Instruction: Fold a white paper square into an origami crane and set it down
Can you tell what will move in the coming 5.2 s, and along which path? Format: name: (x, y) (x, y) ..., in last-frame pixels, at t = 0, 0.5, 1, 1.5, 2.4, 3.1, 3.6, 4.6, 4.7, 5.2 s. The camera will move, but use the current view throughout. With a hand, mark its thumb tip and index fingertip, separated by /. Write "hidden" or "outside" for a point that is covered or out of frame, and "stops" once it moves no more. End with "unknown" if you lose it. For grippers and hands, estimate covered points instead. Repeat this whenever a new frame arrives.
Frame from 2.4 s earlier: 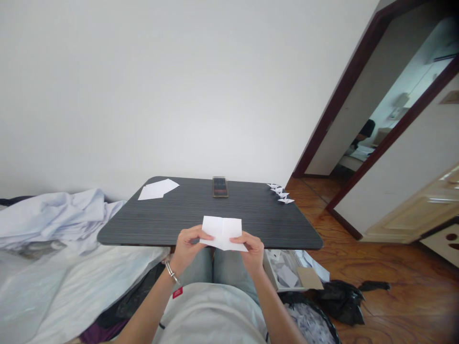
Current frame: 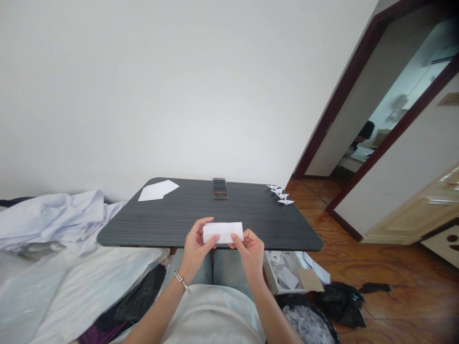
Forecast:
left hand: (219, 235)/(213, 220) (219, 235)/(215, 225) (219, 236)/(217, 229) (220, 236)/(217, 231) (218, 233)/(216, 233) (216, 232)/(215, 231) (216, 232)/(215, 231) (215, 231)/(214, 230) (217, 233)/(215, 231) (222, 237)/(217, 234)
right hand: (233, 234)/(239, 245) (228, 238)/(236, 245) (229, 237)/(234, 245) (228, 237)/(234, 245) (228, 237)/(236, 240) (230, 234)/(230, 238) (231, 234)/(230, 237) (231, 236)/(230, 241) (228, 237)/(227, 241) (233, 235)/(231, 241)

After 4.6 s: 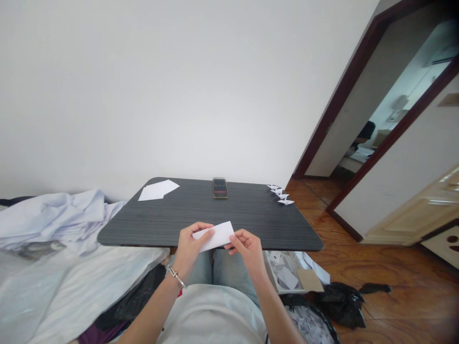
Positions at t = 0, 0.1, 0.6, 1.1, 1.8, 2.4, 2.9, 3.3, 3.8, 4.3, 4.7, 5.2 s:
white paper square: (214, 236) (217, 238) (221, 235) (223, 233) (227, 230) (226, 233) (226, 231) (229, 229) (231, 227) (225, 231) stops
left hand: (214, 231)/(213, 230) (216, 233)/(215, 231) (221, 236)/(217, 233) (225, 238)/(218, 232) (217, 236)/(207, 224) (226, 241)/(224, 234) (226, 240)/(220, 228) (219, 238)/(212, 228) (211, 235)/(206, 225) (223, 240)/(226, 235) (222, 240)/(224, 236) (222, 240)/(223, 241)
right hand: (230, 236)/(229, 240) (227, 237)/(226, 241) (233, 235)/(230, 240) (235, 234)/(235, 245) (237, 231)/(235, 237) (237, 235)/(234, 239) (237, 233)/(235, 240) (239, 230)/(235, 232) (241, 229)/(238, 230) (236, 232)/(233, 234) (225, 241)/(224, 240) (226, 242)/(225, 243)

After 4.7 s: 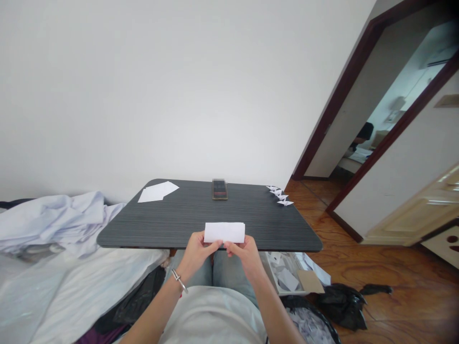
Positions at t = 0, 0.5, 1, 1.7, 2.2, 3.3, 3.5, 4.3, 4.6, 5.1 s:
left hand: (223, 242)/(225, 238) (223, 242)/(223, 242) (222, 241)/(224, 239) (222, 239)/(222, 241) (223, 242)/(223, 245) (221, 241)/(217, 248) (218, 240)/(214, 247) (205, 225)/(213, 236) (211, 231)/(214, 238) (215, 238)/(215, 234)
right hand: (225, 243)/(225, 242) (226, 244)/(226, 244) (231, 242)/(231, 245) (226, 249)/(225, 242) (225, 244)/(224, 248) (236, 237)/(234, 246) (237, 235)/(237, 245) (238, 234)/(236, 242) (238, 234)/(237, 242) (241, 232)/(235, 232)

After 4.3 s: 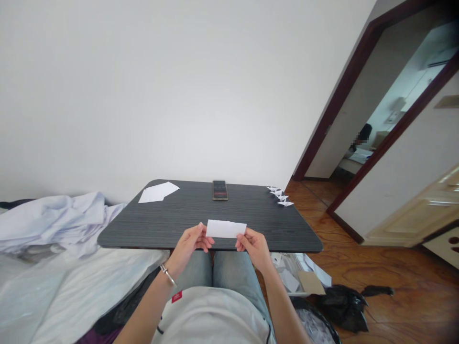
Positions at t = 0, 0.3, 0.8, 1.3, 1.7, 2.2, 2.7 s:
white paper square: (227, 229) (227, 231) (222, 235) (224, 242) (223, 239) (224, 239) (219, 243)
left hand: (205, 225)/(213, 237) (211, 232)/(214, 239) (214, 238)/(215, 235) (216, 240)/(217, 244) (215, 234)/(219, 238) (215, 234)/(222, 229) (214, 233)/(222, 234)
right hand: (238, 234)/(236, 242) (238, 234)/(237, 242) (241, 232)/(235, 232) (236, 238)/(233, 234) (235, 233)/(239, 244) (236, 232)/(238, 242) (229, 240)/(225, 239)

